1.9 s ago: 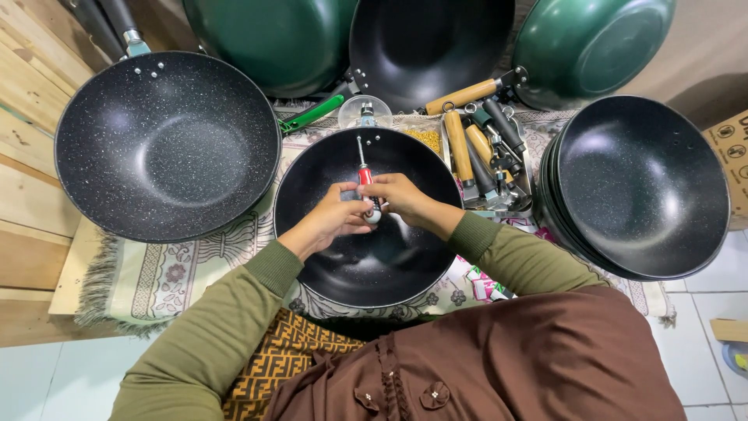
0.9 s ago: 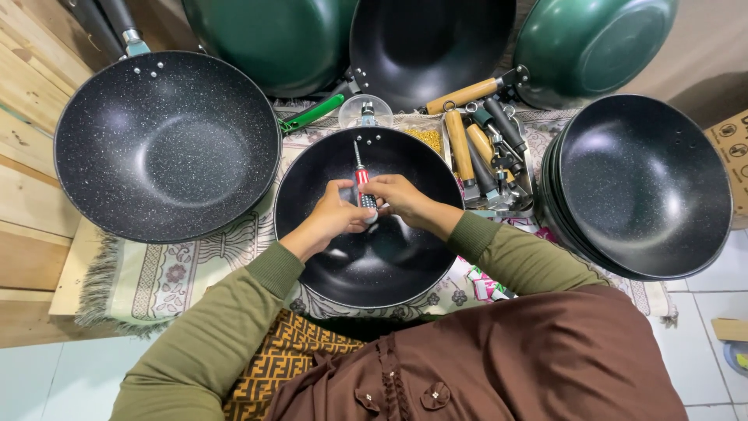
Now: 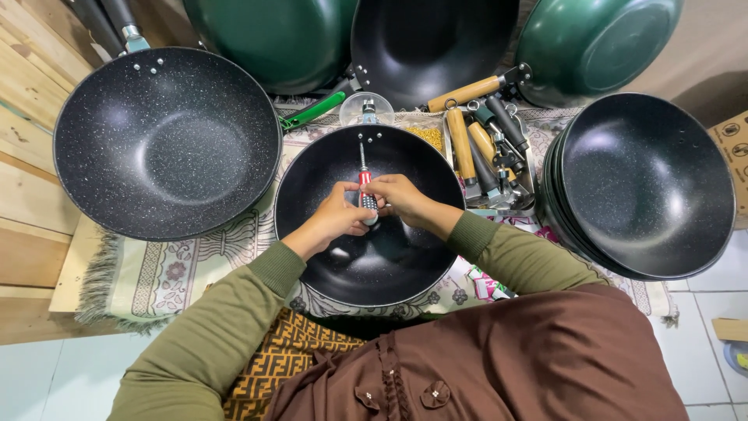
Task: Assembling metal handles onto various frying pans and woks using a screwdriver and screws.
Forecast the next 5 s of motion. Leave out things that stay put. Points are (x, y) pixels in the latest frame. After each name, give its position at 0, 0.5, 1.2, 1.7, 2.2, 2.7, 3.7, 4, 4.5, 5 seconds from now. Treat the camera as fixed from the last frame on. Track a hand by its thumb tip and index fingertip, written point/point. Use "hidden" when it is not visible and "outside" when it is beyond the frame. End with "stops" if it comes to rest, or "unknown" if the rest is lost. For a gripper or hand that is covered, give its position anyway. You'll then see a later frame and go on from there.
screwdriver with stars-and-stripes handle: (366, 184) (366, 182) (366, 183) (367, 181) (366, 180) (364, 180) (368, 183) (367, 184) (377, 193) (374, 191)
right hand: (361, 186)/(364, 190) (360, 185)/(364, 188) (359, 184)/(363, 186) (364, 183)/(366, 185) (360, 184)/(366, 192) (361, 184)/(366, 190) (362, 177)/(361, 182) (363, 185)/(366, 186) (375, 195)/(379, 198) (371, 195)/(373, 195)

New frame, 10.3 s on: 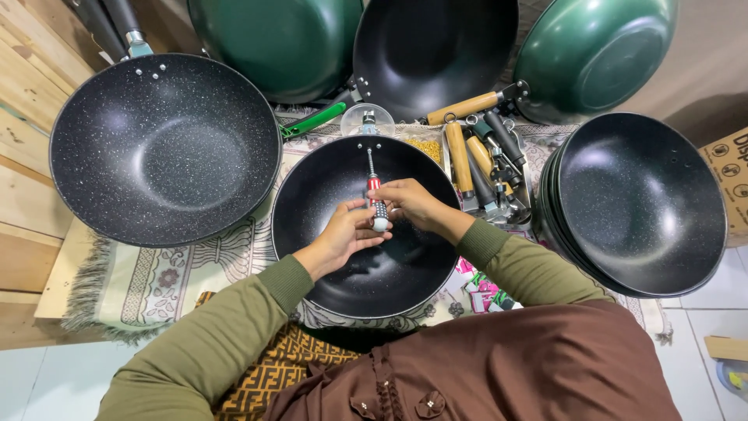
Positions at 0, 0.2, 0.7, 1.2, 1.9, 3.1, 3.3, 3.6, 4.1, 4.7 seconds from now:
left hand: (375, 204)/(364, 202) (376, 209)/(360, 200) (376, 213)/(359, 198) (380, 221)/(366, 198) (382, 221)/(368, 201) (388, 230)/(366, 195) (383, 223)/(368, 195) (384, 224)/(364, 191) stops

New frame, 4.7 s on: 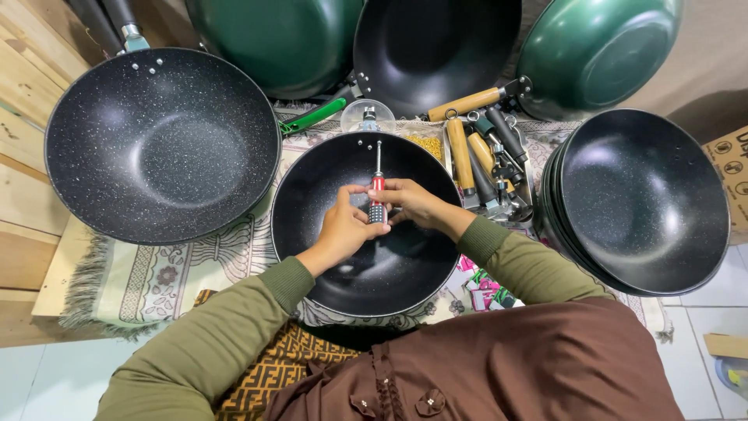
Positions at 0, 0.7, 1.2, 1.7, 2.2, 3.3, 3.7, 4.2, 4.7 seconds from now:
left hand: (384, 227)/(360, 191) (377, 218)/(366, 198) (378, 217)/(367, 198) (379, 213)/(369, 198) (379, 212)/(364, 199) (382, 221)/(369, 197) stops
right hand: (368, 192)/(367, 196) (368, 192)/(369, 195) (370, 191)/(368, 195) (372, 191)/(381, 200) stops

